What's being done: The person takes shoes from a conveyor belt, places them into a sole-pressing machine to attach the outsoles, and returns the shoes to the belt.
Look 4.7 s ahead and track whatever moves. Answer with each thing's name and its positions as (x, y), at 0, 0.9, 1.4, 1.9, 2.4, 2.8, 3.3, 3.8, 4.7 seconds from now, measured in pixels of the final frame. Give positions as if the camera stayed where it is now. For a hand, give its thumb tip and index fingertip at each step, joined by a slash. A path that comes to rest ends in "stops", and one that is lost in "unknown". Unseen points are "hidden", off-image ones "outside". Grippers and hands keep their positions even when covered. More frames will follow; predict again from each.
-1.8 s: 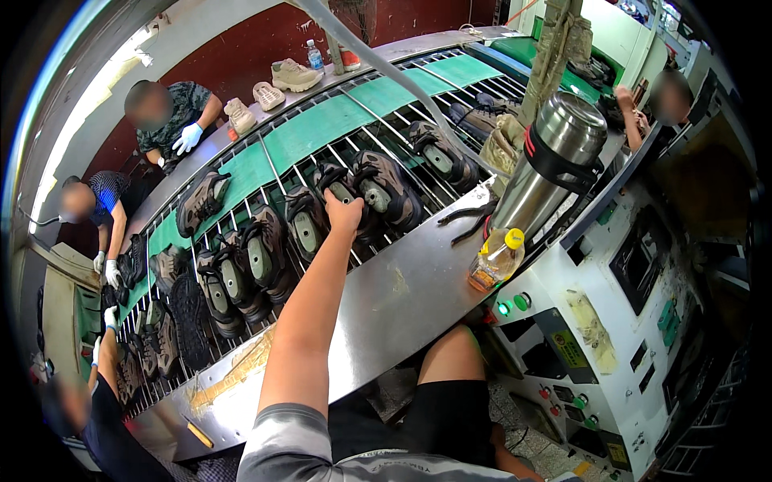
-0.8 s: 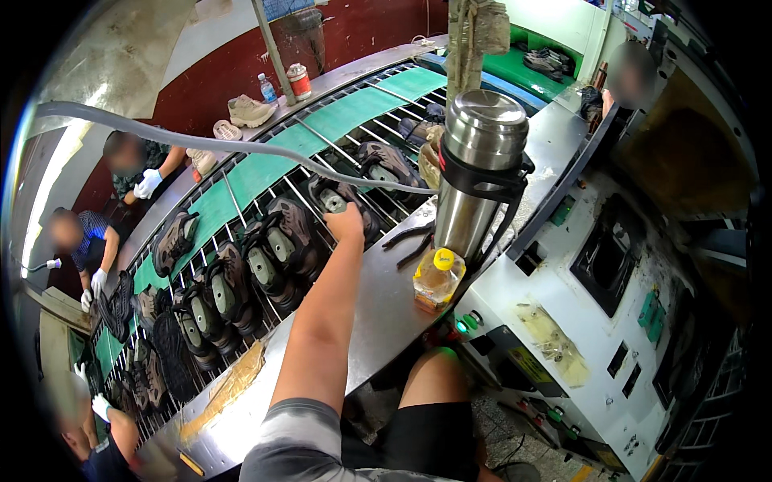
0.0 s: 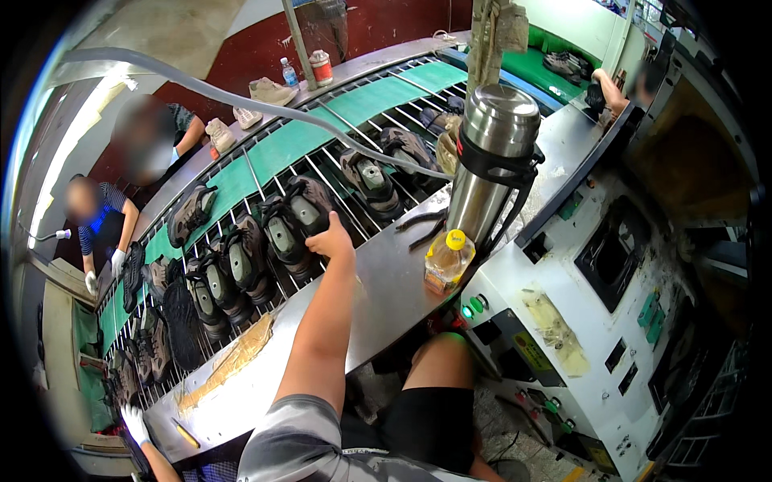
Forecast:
brown hiking shoe on green last: (312, 211) (342, 200) stops
brown hiking shoe on green last: hidden (679, 358) (667, 365) (652, 372) (631, 381) (243, 391) (228, 391) stops
brown hiking shoe on green last: (181, 324) (181, 324) (181, 324) (181, 324) (181, 324) (181, 324) (181, 322) (159, 315) (710, 369)
left hand: (333, 211)/(312, 237) (325, 255)/(318, 254) (294, 369)/(292, 376) (299, 366)/(297, 370) (388, 448)/(386, 427) (232, 438)/(226, 423) (221, 434)/(216, 422) (221, 413)/(225, 421) (303, 401)/(303, 408)
right hand: (465, 429)/(463, 431) (682, 352)/(707, 341) (696, 347)/(700, 345) (645, 365)/(654, 352) (621, 424)/(618, 398) (271, 404)/(263, 392) (184, 328)/(208, 302) (164, 294)/(170, 299) (703, 370)/(728, 357)

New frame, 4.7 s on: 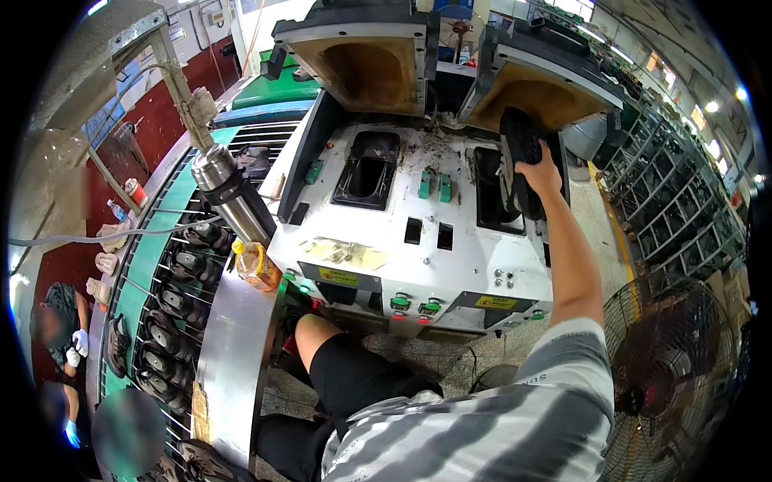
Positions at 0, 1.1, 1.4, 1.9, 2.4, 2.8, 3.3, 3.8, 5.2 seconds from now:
brown hiking shoe on green last: (520, 163) (493, 189) (493, 189) hidden hidden hidden hidden hidden hidden
brown hiking shoe on green last: (117, 345) (117, 345) (117, 345) (117, 345) (115, 333) (112, 346) (185, 422) (318, 396) (346, 172)
left hand: (268, 442)/(273, 448) (423, 321)/(424, 321) (285, 343)/(289, 342) (133, 379)/(133, 379) (128, 351)/(115, 360) (120, 357)/(120, 364) (200, 474)/(206, 454) (258, 358)/(263, 346) (315, 310)/(305, 297)
right hand: (519, 170)/(543, 141) (547, 323)/(541, 328) (371, 354)/(375, 353) (210, 360)/(214, 355) (208, 365)/(214, 360) (204, 365)/(211, 361) (199, 377)/(194, 389) (328, 362)/(302, 367) (350, 340)/(349, 338)

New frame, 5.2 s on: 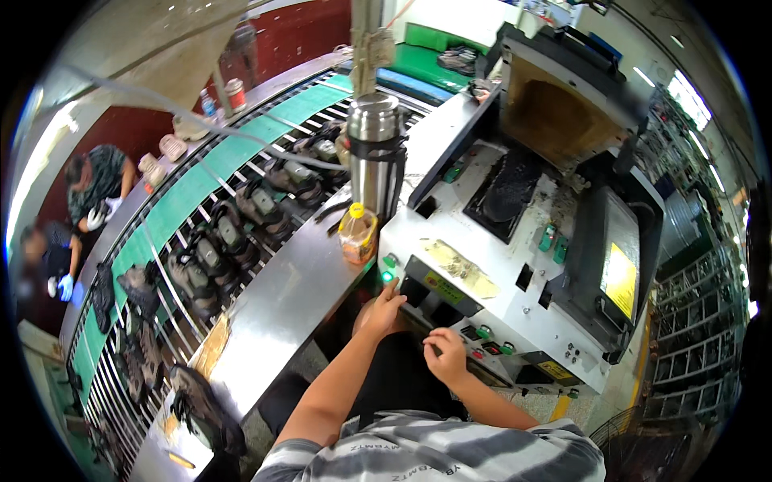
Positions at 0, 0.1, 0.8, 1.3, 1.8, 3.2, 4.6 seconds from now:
brown hiking shoe on green last: (205, 410) (205, 410) (197, 393) (180, 319) (187, 295) stops
brown hiking shoe on green last: (140, 289) (140, 289) (140, 289) (140, 289) (140, 289) (247, 403) (260, 341)
left hand: (402, 297)/(394, 278) (384, 315)/(378, 297) (228, 416)/(198, 414) (192, 329)/(168, 328) (157, 299)/(151, 305) (230, 444)/(244, 424) (260, 354)/(247, 340)
right hand: (431, 343)/(432, 341) (413, 361)/(413, 360) (253, 324)/(256, 322) (251, 329)/(254, 327) (250, 332)/(253, 330) (247, 341)/(233, 354) (603, 266)/(622, 271)

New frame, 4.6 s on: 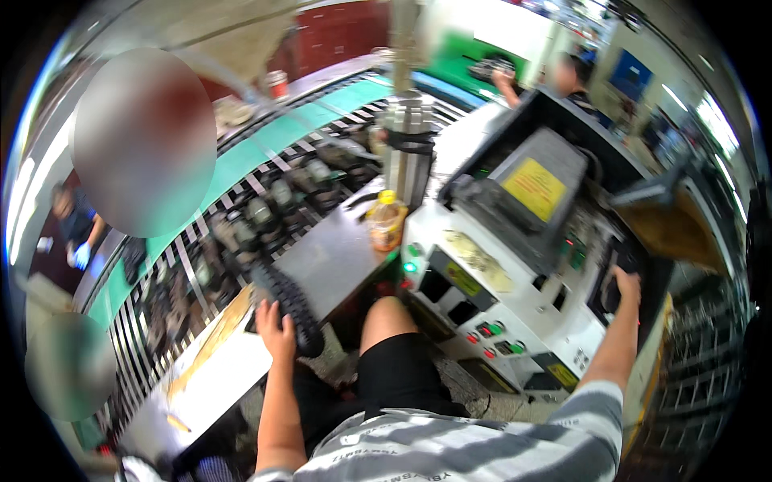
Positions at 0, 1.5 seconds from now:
brown hiking shoe on green last: (620, 275) (212, 352)
left hand: (287, 318)/(277, 304) (213, 371)/(200, 369)
right hand: (617, 272)/(635, 279) (288, 326)/(305, 290)

